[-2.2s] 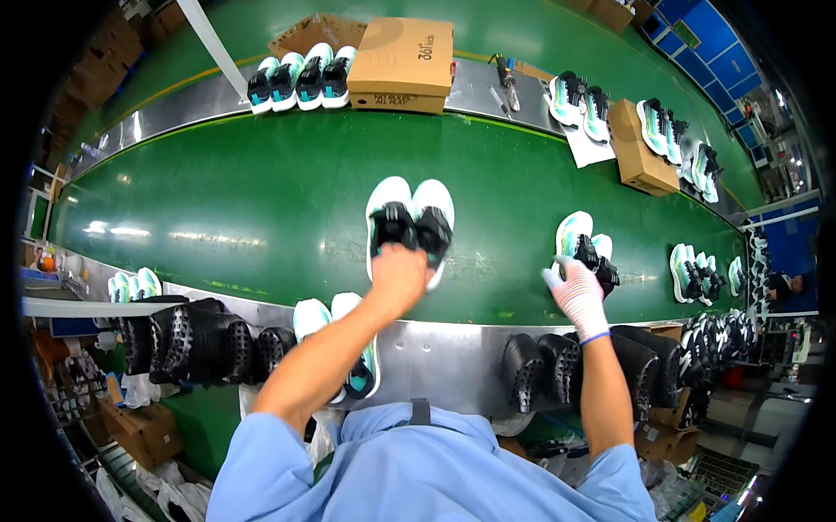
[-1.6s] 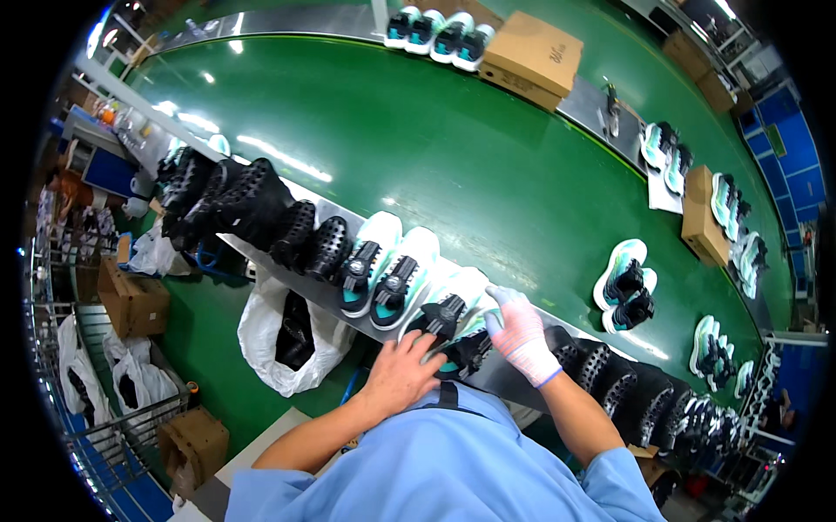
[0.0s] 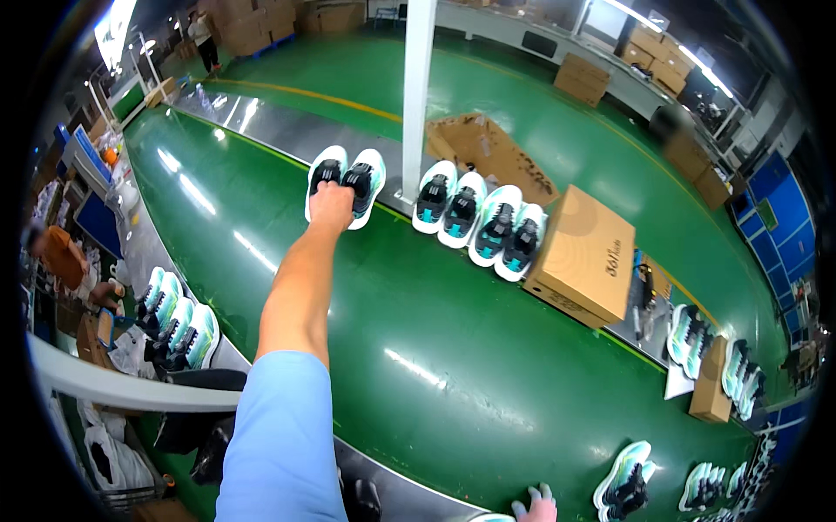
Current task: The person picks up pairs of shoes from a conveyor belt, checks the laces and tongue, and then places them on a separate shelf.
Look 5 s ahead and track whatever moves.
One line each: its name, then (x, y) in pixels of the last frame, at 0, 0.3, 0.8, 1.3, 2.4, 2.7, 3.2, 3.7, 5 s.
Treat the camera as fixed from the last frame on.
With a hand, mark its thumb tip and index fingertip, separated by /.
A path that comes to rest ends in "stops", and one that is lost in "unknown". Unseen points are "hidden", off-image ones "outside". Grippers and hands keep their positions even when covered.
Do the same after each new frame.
pair of mint and black sneakers: (345, 187) (362, 174) (374, 172) (371, 180) stops
left hand: (343, 209)/(345, 203) (352, 198)/(357, 186) (370, 190)/(368, 183) outside/(445, 520) outside/(406, 514) (412, 518)/(408, 513) outside/(412, 521) outside outside
right hand: (520, 502)/(535, 486) (519, 515)/(528, 502) (516, 507)/(522, 496) outside outside outside outside outside outside

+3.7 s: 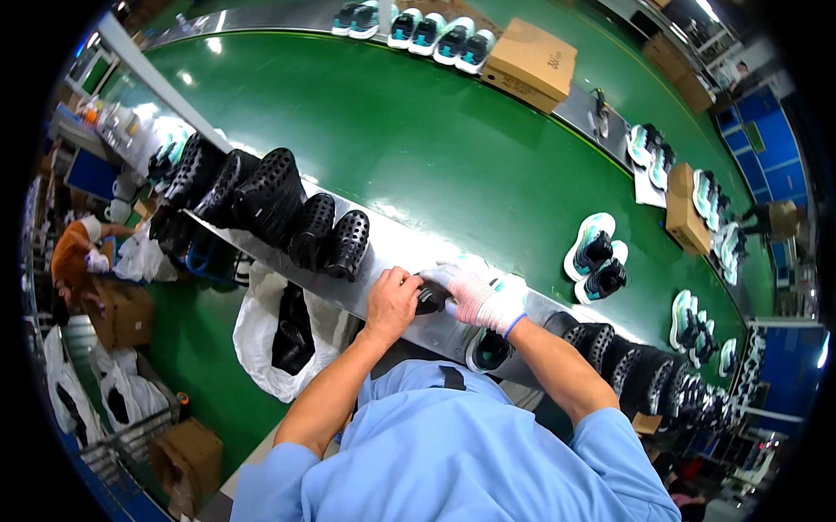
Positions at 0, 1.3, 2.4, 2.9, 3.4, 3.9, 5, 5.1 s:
left hand: (417, 295)/(421, 281) (424, 310)/(419, 285) (420, 311)/(418, 286) (433, 314)/(422, 288) (429, 313)/(418, 291) (420, 313)/(406, 294) (423, 300)/(423, 309) (423, 301)/(422, 310)
right hand: (449, 299)/(427, 274) (439, 301)/(433, 283) (450, 309)/(432, 286) (448, 306)/(436, 286) (448, 299)/(441, 273) (443, 298)/(440, 271) (446, 316)/(443, 288) (443, 310)/(442, 287)

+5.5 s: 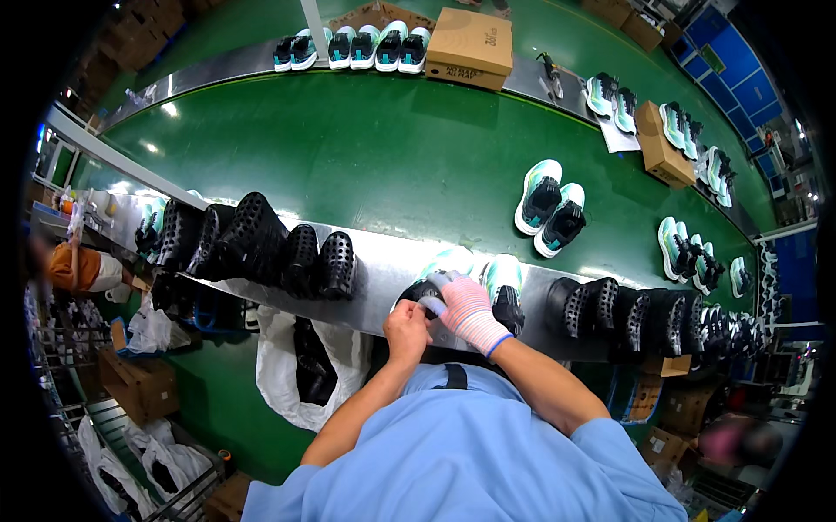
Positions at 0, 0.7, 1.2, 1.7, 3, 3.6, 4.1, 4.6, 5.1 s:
mint and black sneaker: (504, 296) (504, 296) (504, 296) (504, 296) (504, 296) (504, 296) (504, 296) (504, 296) (477, 296)
left hand: (422, 304)/(425, 314) (418, 306)/(423, 315) (416, 306)/(420, 315) (414, 308)/(418, 316) (420, 307)/(423, 317) (419, 306)/(422, 317) (416, 308)/(421, 316) (427, 317)/(408, 297) (450, 323)/(448, 301)
right hand: (426, 302)/(440, 292) (422, 303)/(434, 293) (418, 303)/(434, 292) (419, 302)/(429, 288) (431, 306)/(438, 291) (427, 304)/(430, 286) (421, 304)/(429, 291) (470, 313)/(477, 298) (485, 331)/(504, 303)

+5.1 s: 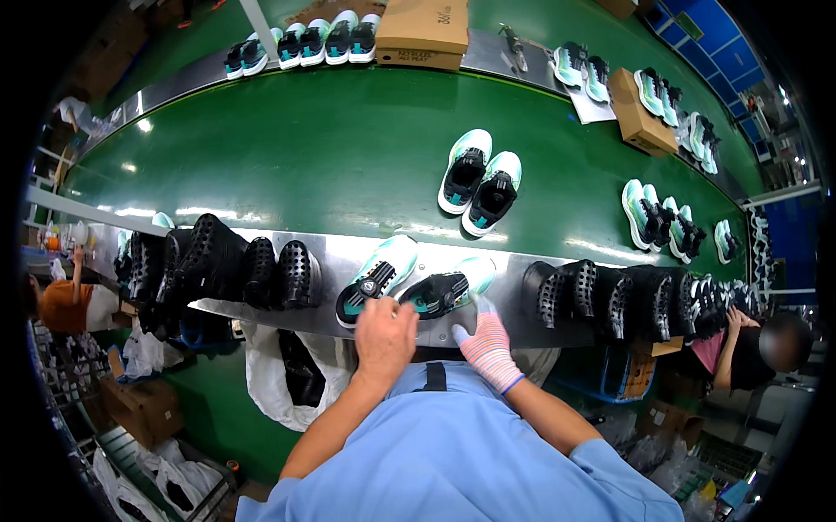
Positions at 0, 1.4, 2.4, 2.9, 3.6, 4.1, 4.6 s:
left hand: (416, 322)/(411, 300) (424, 303)/(420, 314) (429, 304)/(428, 312) (426, 303)/(425, 312) (431, 302)/(427, 310) (430, 306)/(425, 315) (427, 308)/(420, 308)
right hand: (457, 326)/(474, 294) (439, 307)/(438, 289) (438, 302)/(449, 296) (441, 303)/(449, 293) (440, 291)/(444, 314) (450, 301)/(456, 304) (434, 305)/(445, 297)

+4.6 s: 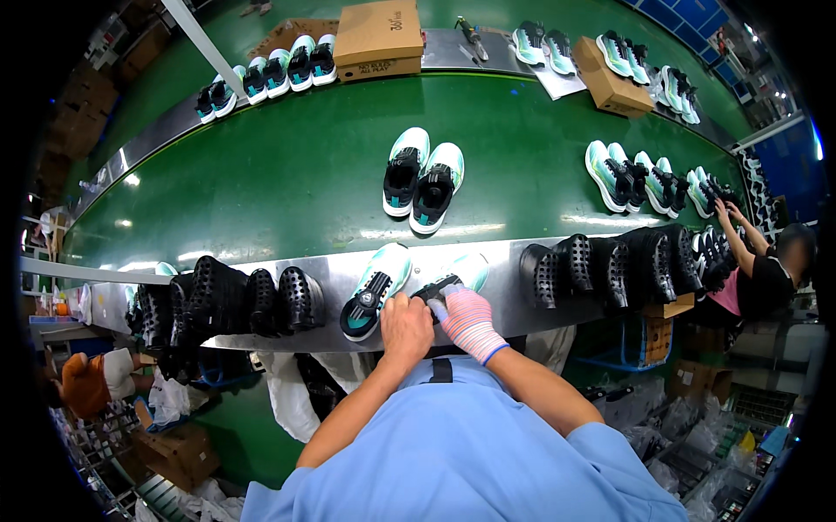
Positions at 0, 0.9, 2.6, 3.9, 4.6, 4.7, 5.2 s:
mint and black sneaker: (444, 288) (444, 288) (442, 291) (444, 293) (421, 303) stops
mint and black sneaker: (436, 188) (436, 188) (436, 188) (436, 188) (436, 188) (436, 188) (394, 183)
left hand: (427, 311)/(421, 312) (422, 312)/(421, 306) (422, 311)/(419, 306) (419, 313)/(418, 305) (369, 344)/(373, 328) (372, 347)/(381, 333) (420, 356)/(405, 347)
right hand: (434, 306)/(444, 296) (435, 308)/(445, 300) (432, 313)/(436, 298) (426, 308)/(438, 295) (410, 324)/(420, 310) (404, 327)/(413, 313) (364, 234)/(362, 196)

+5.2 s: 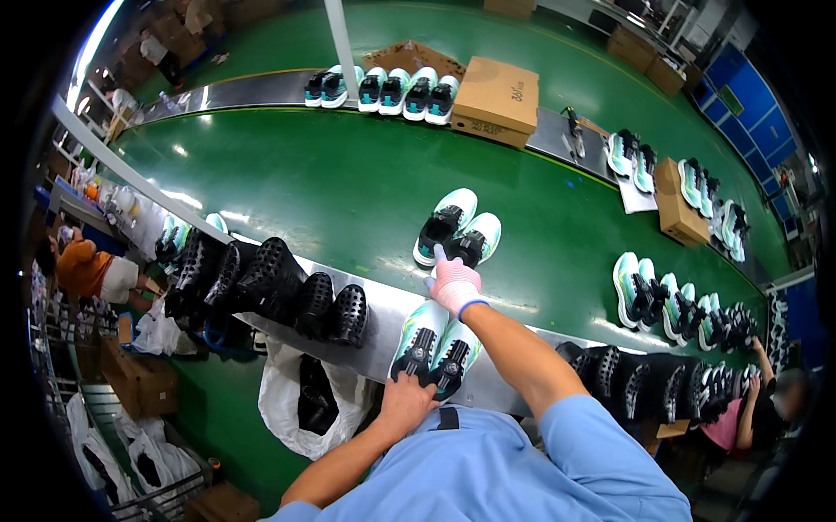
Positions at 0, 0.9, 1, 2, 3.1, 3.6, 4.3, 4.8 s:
mint and black sneaker: (418, 345) (403, 361) (403, 361) (403, 361) (412, 339) (401, 341) (375, 179) (384, 70)
mint and black sneaker: (452, 360) (445, 351) (445, 351) (445, 351) (449, 345) (451, 346) (411, 182) (417, 70)
mint and black sneaker: (444, 226) (444, 226) (444, 226) (481, 244) (475, 245) (492, 282) (497, 326) (494, 331)
mint and black sneaker: (473, 245) (483, 249) (485, 250) (517, 257) (509, 253) (528, 285) (535, 322) (532, 322)
left hand: (436, 407)/(426, 394) (467, 278)/(464, 231) (466, 280)/(464, 239) (458, 258)/(454, 240) (429, 388)/(432, 382) (445, 415)/(441, 395) (395, 218)/(396, 206) (399, 93)/(403, 81)
right hand: (429, 281)/(440, 245) (475, 278)/(492, 255) (474, 276)/(489, 265) (515, 280)/(527, 281) (470, 289)/(479, 264) (495, 313)/(505, 297) (498, 379)/(508, 364) (496, 392)/(505, 380)

